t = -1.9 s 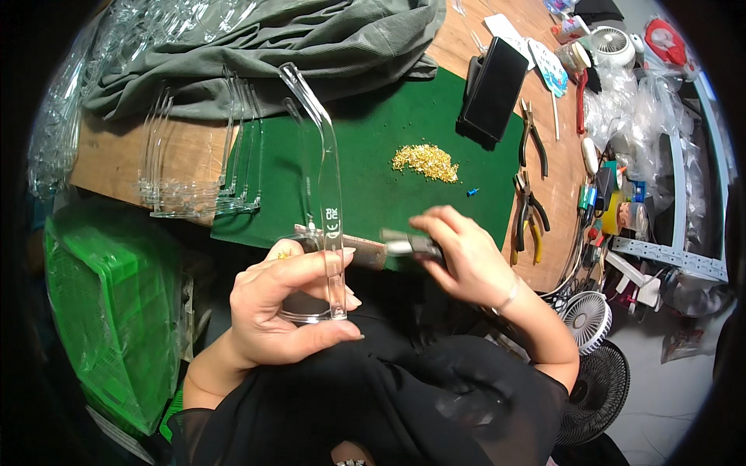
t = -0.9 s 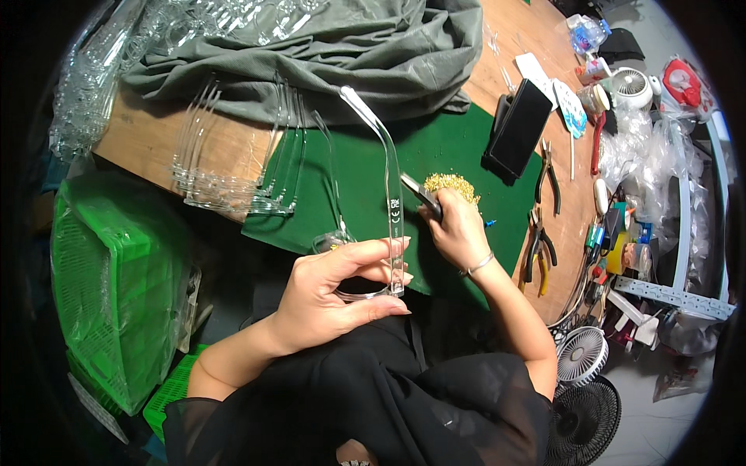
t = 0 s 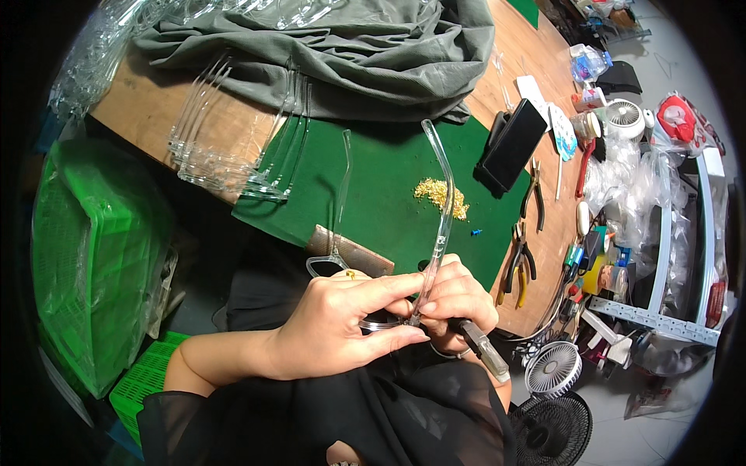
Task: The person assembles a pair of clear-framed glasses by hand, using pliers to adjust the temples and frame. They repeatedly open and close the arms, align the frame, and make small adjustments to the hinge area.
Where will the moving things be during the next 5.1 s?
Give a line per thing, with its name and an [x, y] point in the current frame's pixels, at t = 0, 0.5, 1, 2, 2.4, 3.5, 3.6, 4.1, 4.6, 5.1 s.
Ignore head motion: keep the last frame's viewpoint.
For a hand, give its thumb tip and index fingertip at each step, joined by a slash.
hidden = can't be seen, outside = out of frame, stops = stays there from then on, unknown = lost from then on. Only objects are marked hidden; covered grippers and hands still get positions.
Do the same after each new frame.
clear-framed glasses: [373, 266] [375, 268] [371, 271] [340, 261] [384, 251] [149, 181] [222, 168] hidden hidden hidden
white-jawed pliers with dark handles: [476, 338] [477, 339] [431, 315] [415, 326] [445, 270] [450, 248] [450, 258] [425, 240] [418, 222] [438, 219]
left hand: [410, 338]/[419, 273] [407, 341]/[421, 278] [393, 339]/[413, 291] [396, 345]/[417, 310] [394, 331]/[410, 262] [147, 194]/[159, 173] [236, 180]/[235, 156] [234, 218]/[232, 193] outside [143, 44]/[132, 18]
right hand: [408, 321]/[422, 307] [404, 324]/[422, 310] [427, 315]/[425, 291] [412, 307]/[424, 301] [415, 284]/[429, 260] [421, 263]/[425, 250] [421, 266]/[425, 253] [405, 257]/[413, 244] [379, 252]/[390, 240] [426, 221]/[428, 214]

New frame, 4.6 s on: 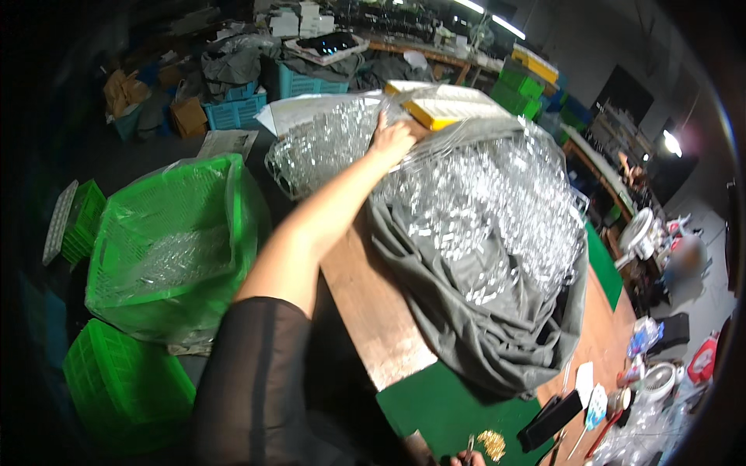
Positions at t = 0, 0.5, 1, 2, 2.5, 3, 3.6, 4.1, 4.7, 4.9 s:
white-jawed pliers with dark handles: [470, 452] [483, 454] [496, 456] outside [483, 464] [473, 448] outside outside stops
clear-framed glasses: hidden hidden hidden [557, 374] [467, 421] [449, 442] [450, 451] [450, 452] stops
left hand: [401, 148]/[405, 148] [373, 203]/[381, 172] [486, 352]/[499, 326] [542, 373]/[534, 370] outside/[473, 438] outside/[467, 440] outside/[472, 460] outside outside outside
right hand: [435, 458]/[444, 455] [474, 453]/[476, 449] [475, 457]/[477, 455] outside outside/[488, 460] [467, 454]/[474, 455] outside outside stops

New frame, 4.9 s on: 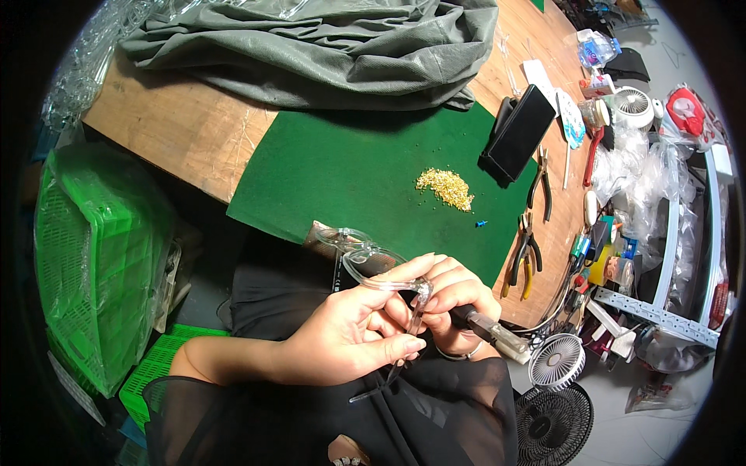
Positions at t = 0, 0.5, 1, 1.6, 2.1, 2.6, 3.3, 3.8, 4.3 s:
white-jawed pliers with dark handles: [485, 326] [476, 337] [481, 340] [428, 318] [414, 341] [414, 335] [459, 279] [418, 230] [378, 337]
clear-framed glasses: [365, 254] [363, 252] [365, 251] [356, 248] [389, 242] [383, 238] [370, 221] [259, 183] [234, 208]
left hand: [409, 351]/[417, 261] [410, 353]/[419, 261] [405, 353]/[417, 262] [395, 349]/[418, 280] [409, 369]/[438, 308] [407, 355]/[438, 299] [413, 317]/[412, 234] [285, 288]/[259, 177] [249, 310]/[230, 255]
right hand: [413, 319]/[426, 305] [412, 322]/[426, 309] [419, 319]/[432, 302] [427, 319]/[420, 290] [418, 314]/[420, 296] [409, 312]/[414, 293] [437, 277]/[443, 261] [429, 244]/[432, 206] [385, 343]/[381, 331]

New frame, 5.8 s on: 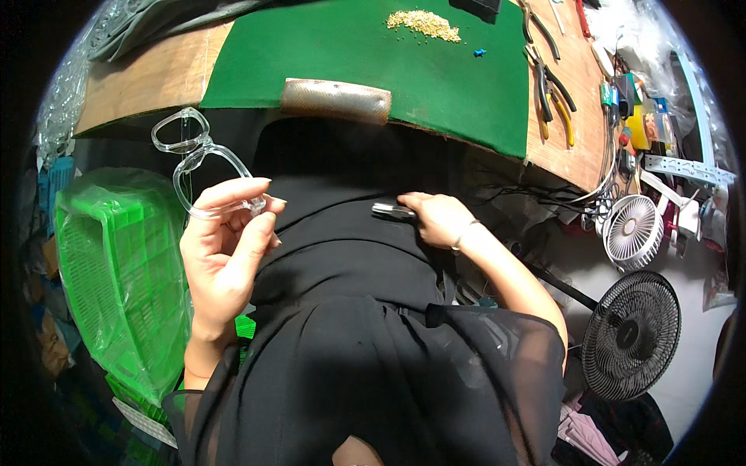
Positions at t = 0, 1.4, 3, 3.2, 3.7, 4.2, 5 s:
white-jawed pliers with dark handles: [399, 212] [445, 61] [500, 9] [500, 6] outside [481, 44] [497, 20]
clear-framed glasses: [202, 149] outside [330, 15] [330, 15] [332, 14] [322, 22] [331, 25]
left hand: [268, 218]/[259, 181] [307, 31]/outside [416, 60]/[403, 13] [417, 65]/[405, 16] [401, 61]/[402, 7] [380, 58]/[391, 14] [410, 78]/[409, 29]
right hand: [419, 222]/[400, 199] [446, 84]/[445, 72] [396, 32]/[411, 17] [396, 32]/[413, 15] [414, 13]/[425, 4] [423, 76]/[422, 62] [391, 34]/[410, 25]

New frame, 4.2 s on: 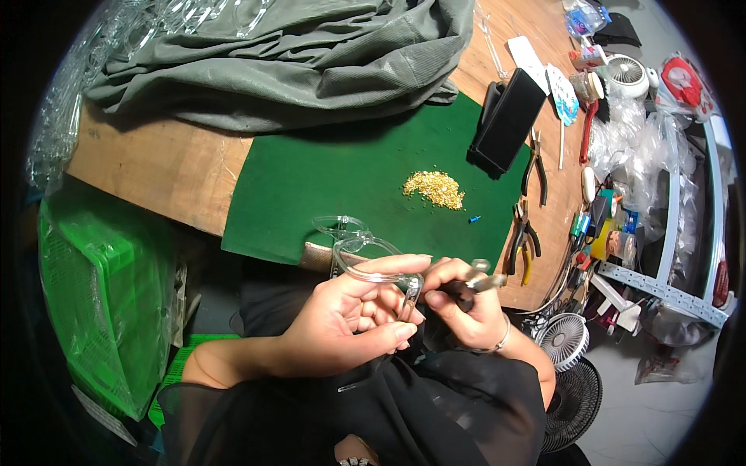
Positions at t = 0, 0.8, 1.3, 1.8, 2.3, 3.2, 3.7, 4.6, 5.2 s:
white-jawed pliers with dark handles: [472, 284] [480, 335] [480, 334] [489, 326] [477, 340] [488, 329] [486, 335] [426, 316] [429, 312]
clear-framed glasses: [358, 245] [364, 249] [361, 249] [368, 251] [369, 256] [363, 249] [362, 252] [359, 246] [366, 231]
left hand: [399, 330]/[417, 256] [413, 340]/[425, 262] [415, 341]/[425, 262] [415, 342]/[429, 265] [416, 338]/[426, 263] [416, 344]/[429, 265] [413, 347]/[428, 269] [406, 338]/[424, 270] [418, 337]/[430, 277]
right hand: [421, 301]/[424, 291] [412, 313]/[427, 303] [411, 316]/[427, 302] [410, 317]/[428, 302] [414, 312]/[426, 303] [414, 321]/[430, 304] [412, 325]/[427, 307] [421, 327]/[430, 308] [418, 317]/[435, 295]

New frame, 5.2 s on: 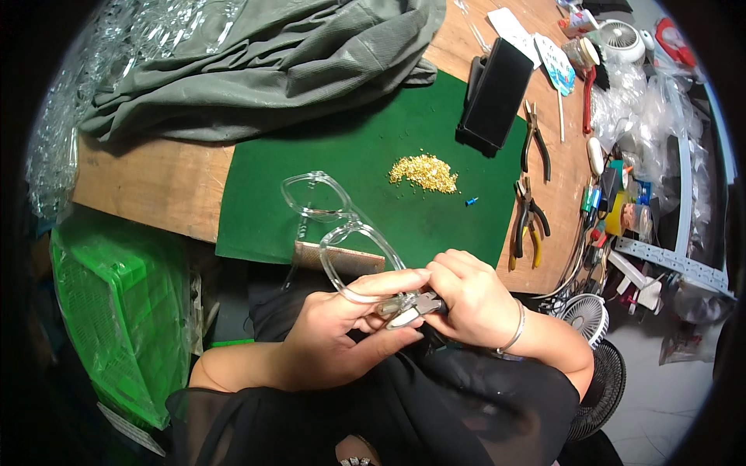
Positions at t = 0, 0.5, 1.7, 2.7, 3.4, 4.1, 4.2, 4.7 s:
white-jawed pliers with dark handles: [424, 304] [414, 192] [484, 313] [487, 327] [425, 306] [416, 329] [414, 329] [416, 305]
clear-framed glasses: [349, 224] [289, 199] [342, 236] [351, 238] [355, 235] [383, 218] [379, 217] [369, 214]
left hand: [407, 331]/[414, 268] [358, 303]/[351, 236] [407, 338]/[411, 247] [404, 337]/[412, 250] [399, 335]/[418, 270] [417, 345]/[430, 299] [417, 340]/[429, 298] [419, 353]/[418, 280]
right hand: [414, 310]/[429, 286] [414, 205]/[420, 195] [403, 299]/[419, 288] [412, 312]/[428, 291] [425, 307]/[419, 284] [417, 291]/[423, 279] [418, 290]/[423, 281] [411, 293]/[408, 264]

